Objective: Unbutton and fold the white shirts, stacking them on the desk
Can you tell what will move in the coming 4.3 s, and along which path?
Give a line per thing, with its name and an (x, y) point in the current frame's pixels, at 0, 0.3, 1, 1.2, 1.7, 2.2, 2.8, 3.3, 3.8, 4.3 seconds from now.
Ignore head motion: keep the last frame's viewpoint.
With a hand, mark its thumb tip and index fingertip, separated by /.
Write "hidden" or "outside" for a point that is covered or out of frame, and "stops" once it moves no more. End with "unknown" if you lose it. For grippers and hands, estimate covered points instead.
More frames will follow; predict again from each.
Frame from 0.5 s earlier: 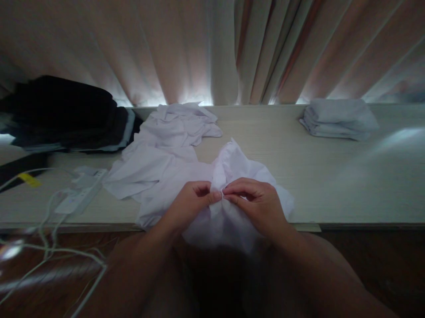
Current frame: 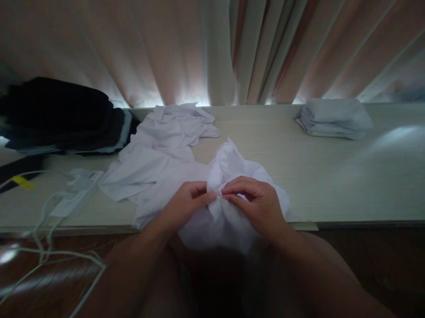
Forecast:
left hand: (221, 194)/(210, 207) (222, 196)/(211, 207) (227, 201)/(217, 205) (224, 197)/(215, 206) (219, 195)/(206, 208) (224, 202)/(212, 207) (226, 195)/(218, 197) (226, 192)/(217, 200) (227, 191)/(223, 195) (228, 196)/(222, 200)

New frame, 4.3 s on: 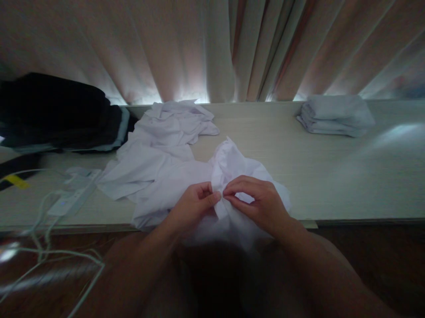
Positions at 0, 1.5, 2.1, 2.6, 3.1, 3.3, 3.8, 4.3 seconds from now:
white button-up shirt: (228, 195) (229, 196) (229, 196) (229, 196) (230, 200) (229, 202) (230, 206) (232, 207)
left hand: (227, 195)/(222, 199) (224, 190)/(219, 199) (221, 191)/(212, 195) (212, 184)/(205, 192) (222, 199)/(221, 204) (213, 189)/(216, 194) (213, 201)/(216, 191) (225, 195)/(228, 198)
right hand: (228, 198)/(225, 199) (225, 192)/(228, 190) (228, 195)/(233, 198) (231, 185)/(234, 189) (232, 170)/(233, 176) (241, 185)/(242, 191) (265, 205)/(265, 199) (240, 206)/(235, 204)

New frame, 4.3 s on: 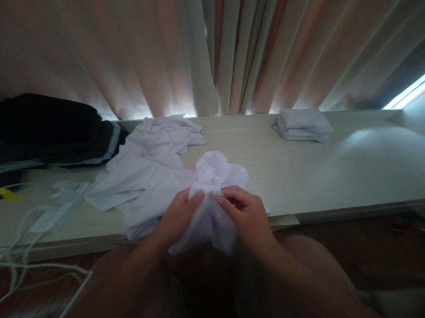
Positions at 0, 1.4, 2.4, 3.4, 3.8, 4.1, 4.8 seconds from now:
white button-up shirt: (212, 201) (211, 196) (208, 192) (209, 194) (211, 194) (211, 195) (209, 197)
left hand: (207, 191)/(211, 195) (207, 189)/(207, 193) (201, 185)/(203, 189) (202, 190)/(203, 195) (205, 192)/(204, 199) (203, 191)/(205, 198) (201, 191)/(202, 193)
right hand: (218, 198)/(215, 198) (215, 194)/(212, 193) (205, 189)/(202, 190) (204, 194)/(201, 195) (207, 195)/(205, 194) (208, 193)/(206, 193) (204, 198)/(206, 198)

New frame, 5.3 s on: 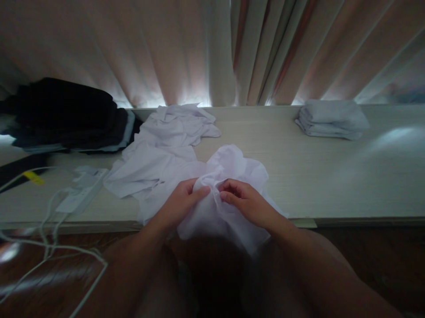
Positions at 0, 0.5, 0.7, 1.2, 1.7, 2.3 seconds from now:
left hand: (212, 188)/(213, 191) (209, 183)/(209, 189) (198, 178)/(190, 179) (227, 197)/(219, 193) (221, 195)/(213, 201) (224, 192)/(215, 200)
right hand: (221, 195)/(223, 198) (223, 190)/(227, 197) (231, 176)/(236, 182) (232, 161)/(236, 166) (223, 208)/(241, 213) (228, 191)/(229, 199)

